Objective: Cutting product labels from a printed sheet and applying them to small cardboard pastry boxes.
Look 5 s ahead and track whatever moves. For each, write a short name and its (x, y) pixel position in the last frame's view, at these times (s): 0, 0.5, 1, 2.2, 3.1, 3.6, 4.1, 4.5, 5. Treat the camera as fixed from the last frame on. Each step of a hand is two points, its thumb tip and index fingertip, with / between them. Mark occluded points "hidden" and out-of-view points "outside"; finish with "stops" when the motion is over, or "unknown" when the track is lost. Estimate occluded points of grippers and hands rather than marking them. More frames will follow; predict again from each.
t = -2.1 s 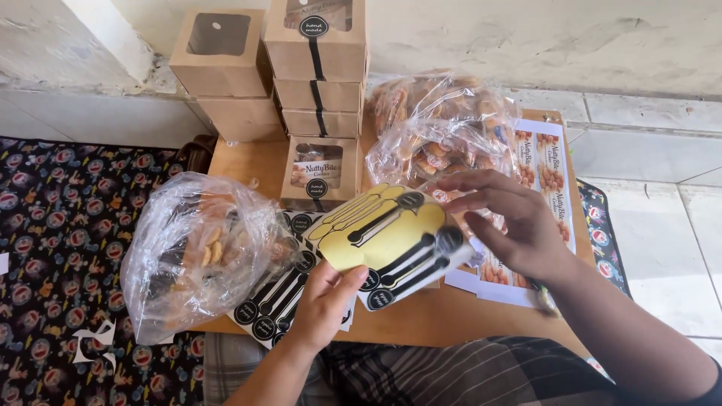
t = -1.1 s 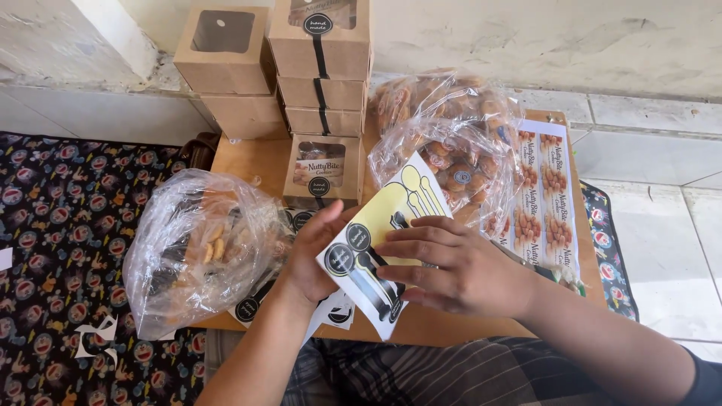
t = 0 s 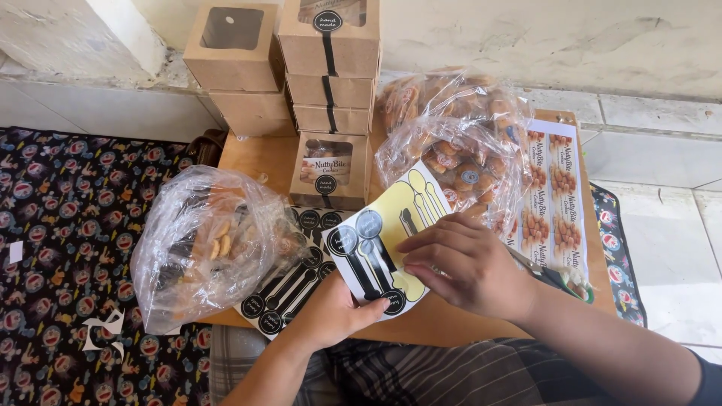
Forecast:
yellow sheet of black seal stickers: (389, 240) (408, 252) (407, 261) (245, 204) (302, 273) stops
black 'hand made' seal sticker: (378, 244) (406, 232) (415, 218) (481, 171) (432, 191) (400, 266) (402, 269) (418, 275) (455, 203)
left hand: (389, 303)/(397, 274) (381, 302)/(353, 228) (369, 302)/(386, 256) (256, 291)/(230, 255) (324, 367)/(338, 336) (392, 254)/(407, 247) (405, 265)/(417, 249) (407, 268)/(423, 250) (383, 273)/(352, 219)
right hand: (403, 271)/(408, 262) (435, 235)/(434, 225) (445, 205)/(443, 204) (505, 175)/(501, 180) (462, 209)/(463, 201) (409, 301)/(418, 285) (419, 278)/(425, 241) (428, 265)/(415, 251) (454, 264)/(461, 200)

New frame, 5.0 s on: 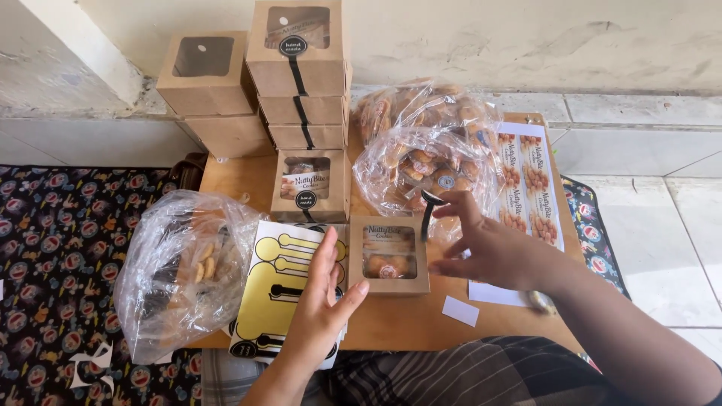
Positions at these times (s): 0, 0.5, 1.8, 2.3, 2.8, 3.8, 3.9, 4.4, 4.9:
black 'hand made' seal sticker: (429, 209) (415, 201) (396, 266) (392, 263) (391, 264) (394, 268) (393, 268) (394, 270) (400, 274)
small windowed cardboard pastry box: (389, 255) (391, 254) (377, 219) stops
left hand: (362, 282)/(331, 231) (368, 276)/(348, 242) (350, 244)/(326, 202) (351, 245)/(327, 204) (351, 245)/(327, 204) (358, 253)/(327, 209) (357, 253)/(326, 209) (359, 254)/(329, 210) (358, 254)/(332, 211)
right hand: (432, 268)/(434, 204) (419, 283)/(428, 195) (406, 252)/(401, 253) (399, 252)/(396, 248) (397, 255)/(394, 247) (397, 253)/(391, 227) (398, 256)/(395, 240) (404, 257)/(403, 253) (404, 257)/(407, 253)

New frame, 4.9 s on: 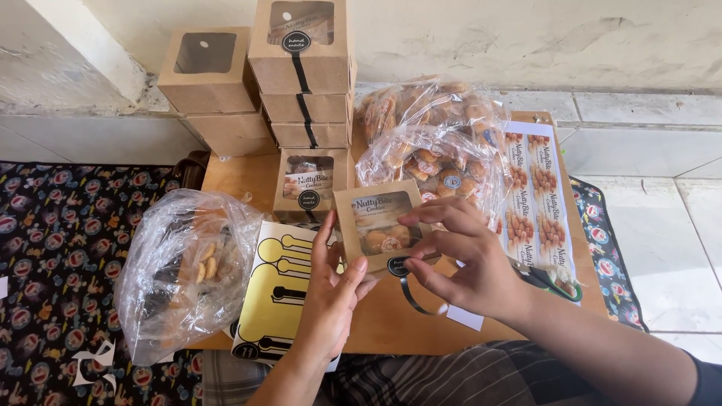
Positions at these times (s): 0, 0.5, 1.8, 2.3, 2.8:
black 'hand made' seal sticker: (403, 280) (401, 273) (404, 273) (409, 278) (384, 236)
small windowed cardboard pastry box: (382, 227) (385, 228) (388, 230) (396, 231) (360, 196)
left hand: (360, 259)/(333, 214) (362, 259)/(336, 213) (368, 266)/(339, 214) (374, 268)/(345, 215) (344, 242)/(299, 190)
right hand: (408, 263)/(411, 258) (404, 259)/(409, 253) (399, 264)/(406, 244) (398, 252)/(415, 194) (440, 230)/(430, 254)

